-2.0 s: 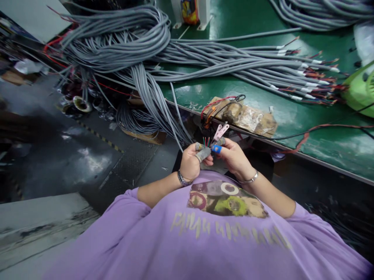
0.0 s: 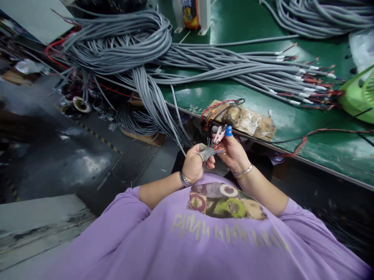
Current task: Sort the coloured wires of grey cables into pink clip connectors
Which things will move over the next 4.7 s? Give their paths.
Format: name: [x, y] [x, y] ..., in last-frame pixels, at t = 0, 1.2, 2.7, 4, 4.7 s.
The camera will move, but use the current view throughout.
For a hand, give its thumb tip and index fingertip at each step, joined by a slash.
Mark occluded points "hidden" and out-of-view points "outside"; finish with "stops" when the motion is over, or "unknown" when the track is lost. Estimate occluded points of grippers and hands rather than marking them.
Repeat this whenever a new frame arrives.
grey cable with coloured wires: [210, 151] [208, 150] [211, 158] [202, 152] [209, 152]
left hand: [215, 149]/[208, 153] [212, 148]/[206, 152] [221, 164]/[214, 169] [206, 150]/[203, 154] [214, 151]/[211, 155]
right hand: [228, 124]/[217, 132] [228, 124]/[217, 132] [212, 154]/[215, 154] [222, 148]/[219, 152] [229, 124]/[216, 134]

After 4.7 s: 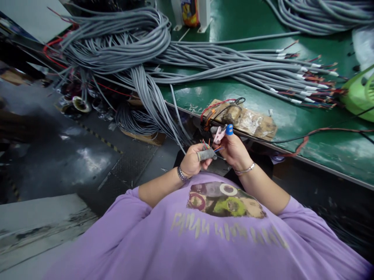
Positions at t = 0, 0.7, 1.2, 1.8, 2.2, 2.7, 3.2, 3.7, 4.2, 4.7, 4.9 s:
right hand: [230, 124]/[217, 134] [230, 125]/[217, 136] [229, 123]/[216, 132] [229, 123]/[219, 132] [237, 122]/[217, 132] [226, 126]/[219, 135] [224, 127]/[219, 131] [232, 125]/[218, 135] [212, 149]/[212, 147] [217, 143]/[221, 146] [229, 127]/[220, 135]

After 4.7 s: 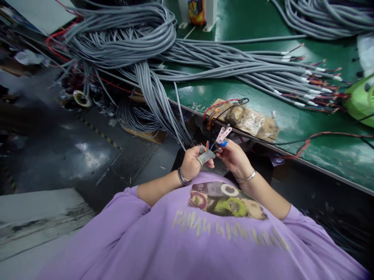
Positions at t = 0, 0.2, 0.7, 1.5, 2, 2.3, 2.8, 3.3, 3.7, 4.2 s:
left hand: [213, 152]/[211, 156] [209, 147]/[209, 152] [216, 147]/[214, 151] [212, 152]/[211, 156] [219, 158]/[213, 164] [213, 151]/[210, 156] [216, 156]/[212, 162] [211, 151]/[208, 156] [213, 147]/[211, 152] [217, 147]/[213, 151]
right hand: [219, 142]/[222, 146] [232, 127]/[222, 135] [231, 122]/[220, 131] [224, 146]/[215, 151] [219, 146]/[222, 150] [227, 149]/[219, 150] [222, 149]/[222, 149] [215, 149]/[219, 152] [237, 124]/[221, 138] [228, 126]/[219, 130]

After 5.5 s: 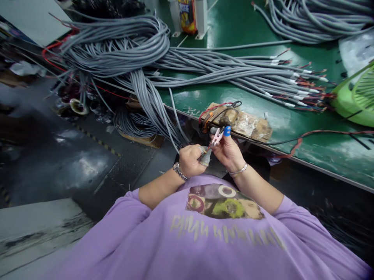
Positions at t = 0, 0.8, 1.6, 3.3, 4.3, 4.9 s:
grey cable with coloured wires: [206, 150] [201, 154] [225, 132] hidden hidden hidden
bunch of grey cables with white labels: hidden hidden hidden [223, 153] [208, 135] [198, 135]
left hand: [208, 153]/[205, 155] [206, 153]/[203, 159] [205, 131]/[205, 135] [194, 145]/[198, 139] [212, 165]/[208, 147] [207, 140]/[202, 142]
right hand: [225, 123]/[217, 134] [221, 139]/[215, 147] unknown

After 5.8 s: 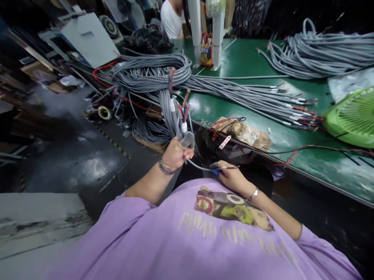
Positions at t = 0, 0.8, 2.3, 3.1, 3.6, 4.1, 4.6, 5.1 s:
bunch of grey cables with white labels: [183, 136] [202, 151] [204, 154] [208, 157] [206, 156] [203, 155] [201, 153] [202, 151]
left hand: [197, 137]/[193, 147] [215, 153]/[210, 156] [216, 159]/[209, 165] [218, 166]/[210, 169] [218, 164]/[208, 171] [216, 161]/[209, 168] [214, 158]/[210, 164] [216, 158]/[208, 163]
right hand: [217, 172]/[211, 171] [205, 170]/[209, 173] [214, 156]/[214, 155] [213, 157]/[215, 157] [219, 158]/[216, 159] [216, 158]/[217, 159] [217, 160]/[219, 164] [225, 158]/[220, 161]

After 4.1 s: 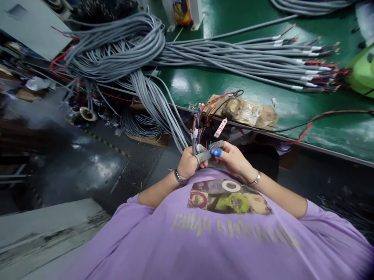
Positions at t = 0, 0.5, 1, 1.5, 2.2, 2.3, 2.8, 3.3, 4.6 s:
bunch of grey cables with white labels: [196, 149] [193, 146] [194, 143] [196, 136] [202, 137] [202, 138] [199, 138] [201, 138] [196, 141]
left hand: [212, 152]/[207, 161] [210, 149]/[207, 157] [212, 149]/[203, 156] [211, 144]/[204, 147] [216, 144]/[209, 148] [216, 147]/[209, 151] [217, 142]/[210, 151] stops
right hand: [212, 150]/[213, 149] [213, 153]/[217, 154] [223, 147]/[218, 151] [226, 123]/[221, 133] [232, 115]/[218, 128] [235, 115]/[217, 129] [231, 119]/[218, 131] stops

